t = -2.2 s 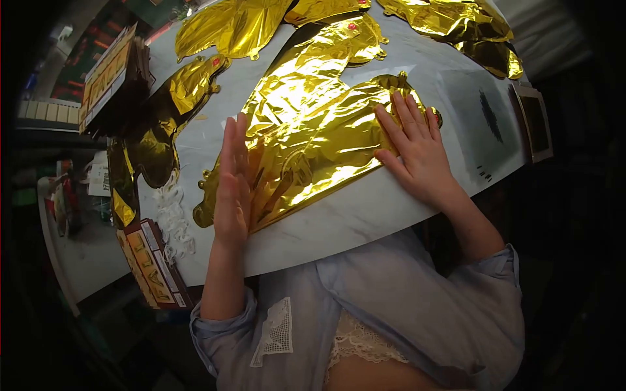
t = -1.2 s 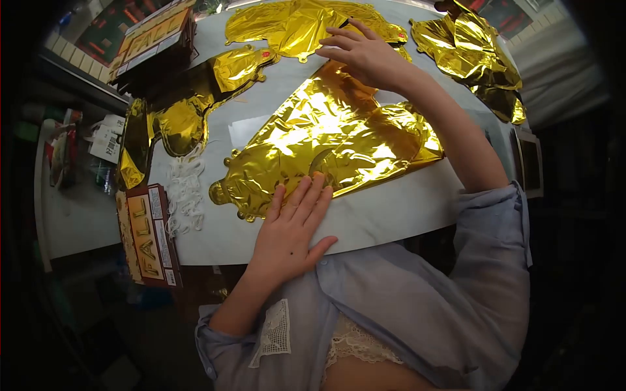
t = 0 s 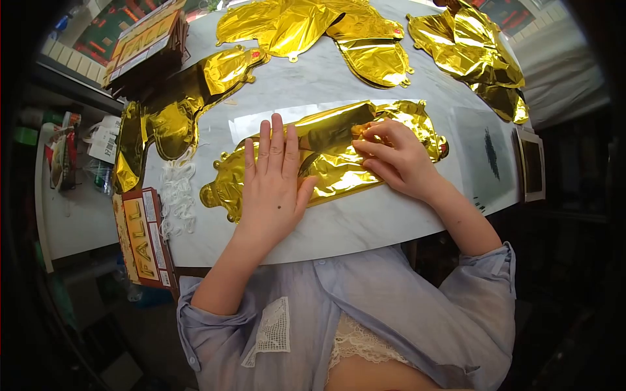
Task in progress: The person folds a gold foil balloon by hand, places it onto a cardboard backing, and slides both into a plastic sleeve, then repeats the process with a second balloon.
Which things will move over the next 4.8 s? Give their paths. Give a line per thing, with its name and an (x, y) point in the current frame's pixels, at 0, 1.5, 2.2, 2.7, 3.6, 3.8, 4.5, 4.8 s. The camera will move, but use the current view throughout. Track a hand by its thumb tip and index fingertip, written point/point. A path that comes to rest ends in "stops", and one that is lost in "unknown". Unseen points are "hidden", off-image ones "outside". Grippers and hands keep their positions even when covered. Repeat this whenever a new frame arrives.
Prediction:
gold foil balloon: (325, 156) (332, 158) (337, 163) (325, 159) (319, 160) (318, 162) (337, 151) (395, 126)
cardboard backing card printed FALL: (143, 239) (143, 239) (143, 239) (143, 239) (143, 239) (144, 240) (266, 161) (311, 161)
left hand: (313, 179)/(290, 126) (308, 176)/(287, 131) (306, 175)/(287, 131) (307, 175)/(284, 131) (160, 272)/(128, 254) (177, 292)/(149, 273) (274, 247)/(289, 222) (340, 221)/(344, 187)
right hand: (369, 163)/(360, 145) (320, 162)/(313, 116) (332, 148)/(331, 103) (364, 143)/(366, 102) (352, 163)/(347, 120) (352, 164)/(346, 120) (352, 163)/(349, 120) (357, 160)/(351, 121)

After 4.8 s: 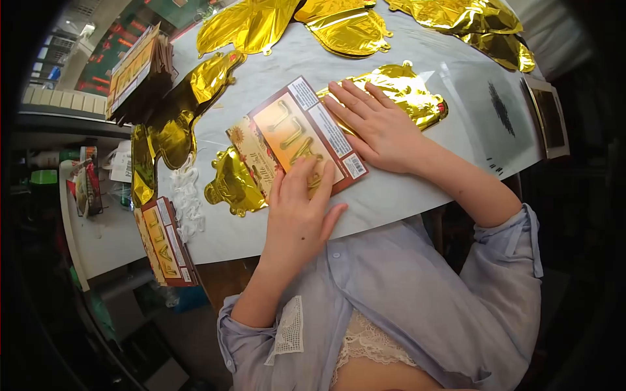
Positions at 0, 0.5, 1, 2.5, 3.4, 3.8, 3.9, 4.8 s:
gold foil balloon: (377, 93) (389, 91) (389, 87) (372, 106) (288, 136) (384, 100) (388, 102) (386, 109)
cardboard backing card printed FALL: (295, 145) (299, 148) (300, 148) (300, 151) (304, 173) (303, 151) (308, 156) (309, 165)
left hand: (333, 201)/(330, 165) (316, 164)/(318, 130) (324, 164)/(310, 114) (320, 167)/(310, 119) (303, 154)/(306, 129) (308, 152)/(310, 118) (315, 158)/(315, 122) (322, 175)/(307, 124)
right hand: (344, 136)/(330, 98) (344, 132)/(331, 94) (352, 125)/(336, 88) (332, 79)/(347, 76) (330, 157)/(336, 95) (367, 116)/(361, 106) (379, 117)/(371, 107) (369, 137)/(360, 119)

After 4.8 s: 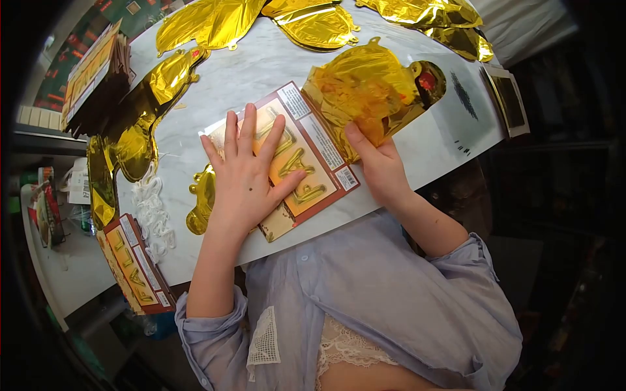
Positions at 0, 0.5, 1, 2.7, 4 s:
gold foil balloon: (364, 98) (272, 159) (268, 168) (217, 192) (236, 183)
cardboard backing card printed FALL: (283, 161) (280, 170) (285, 181) (307, 151) (308, 137)
left hand: (298, 171)/(279, 119) (296, 177)/(281, 123) (288, 162)/(270, 119) (274, 227)/(269, 179) (312, 230)/(256, 180)
right hand: (349, 126)/(336, 109) (299, 189)/(284, 142) (286, 145)/(280, 101) (307, 100)/(269, 117) (297, 150)/(272, 117)

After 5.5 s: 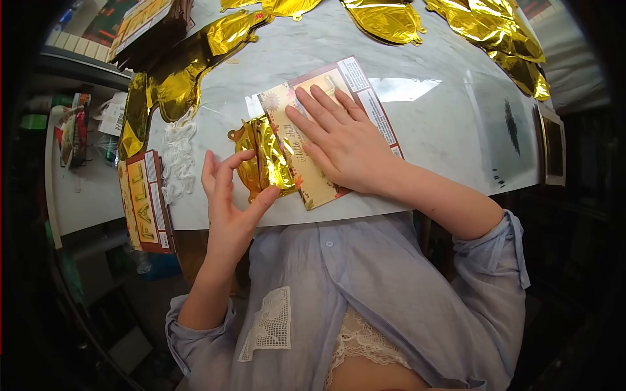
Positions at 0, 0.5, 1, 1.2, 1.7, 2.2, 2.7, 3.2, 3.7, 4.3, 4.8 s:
gold foil balloon: (264, 156) (252, 162) (253, 161) (253, 159) (315, 139) (319, 137) (322, 136) (327, 130) (332, 124) (337, 193) (346, 186)
cardboard backing card printed FALL: hidden (331, 131) (335, 130) (337, 131) (337, 132) (337, 133) (337, 140) (387, 189) (440, 146) stops
left hand: (272, 192)/(243, 157) (251, 170)/(247, 166) (244, 170)/(242, 166) (241, 168)/(238, 161) (290, 168)/(290, 140) unknown

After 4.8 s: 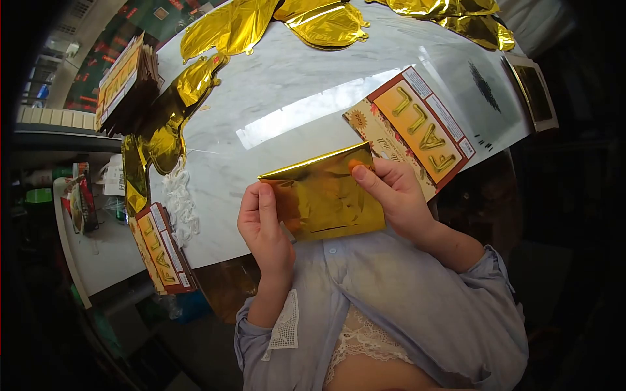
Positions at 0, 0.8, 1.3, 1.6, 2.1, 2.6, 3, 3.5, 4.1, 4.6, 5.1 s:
gold foil balloon: (323, 194) (520, 142) (521, 119) (504, 125) (479, 112) (469, 113) (456, 116) (448, 112) (325, 160) (319, 158) (329, 157)
cardboard backing card printed FALL: (411, 130) (411, 153) (306, 144) (322, 158) stops
small white string bundle: hidden hidden hidden hidden (174, 167) (216, 137) (310, 161) (294, 151) hidden hidden hidden
left hand: (262, 186)/(279, 185) (384, 207)/(406, 169) (243, 129)/(248, 86) (292, 110)/(287, 100) (174, 166)/(165, 165) (200, 142)/(187, 126) (295, 171)/(305, 161) (291, 178)/(301, 164) (259, 203)/(257, 172) (327, 182)/(290, 146) (332, 186)/(297, 148)
right hand: (355, 167)/(343, 183) (544, 166)/(542, 153) (546, 152)/(542, 139) (530, 155)/(526, 140) (513, 136)/(506, 118) (504, 134)/(496, 121) (492, 135)/(488, 124) (485, 131)/(481, 119) (346, 137)/(339, 138) (336, 124)/(336, 129) (336, 119)/(347, 127)

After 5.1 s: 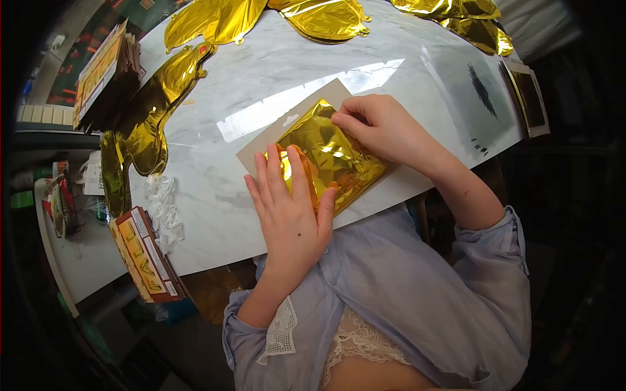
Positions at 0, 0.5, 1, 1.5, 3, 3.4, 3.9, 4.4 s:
gold foil balloon: (326, 159) (327, 158) (323, 160) (317, 188) (318, 195) (310, 212) (339, 238) (326, 238)
cardboard backing card printed FALL: (317, 153) (318, 152) (318, 152) (313, 180) (316, 186) (308, 199) (344, 232) (331, 229)
clear plastic sleeve: (471, 99) (471, 99) (471, 99) (471, 99) (462, 96) (417, 112) (351, 117) (340, 117)
left hand: (328, 190)/(291, 149) (333, 185)/(296, 144) (333, 186)/(297, 144) (320, 215)/(295, 161) (326, 225)/(316, 171) (323, 227)/(313, 185) (336, 261)/(360, 232) (320, 262)/(344, 229)
right hand: (335, 119)/(345, 127) (342, 120)/(355, 107) (325, 159)/(312, 107) (331, 194)/(325, 133) (469, 115)/(473, 104) (418, 145)/(420, 126) (357, 168)/(342, 151) (356, 171)/(348, 162)

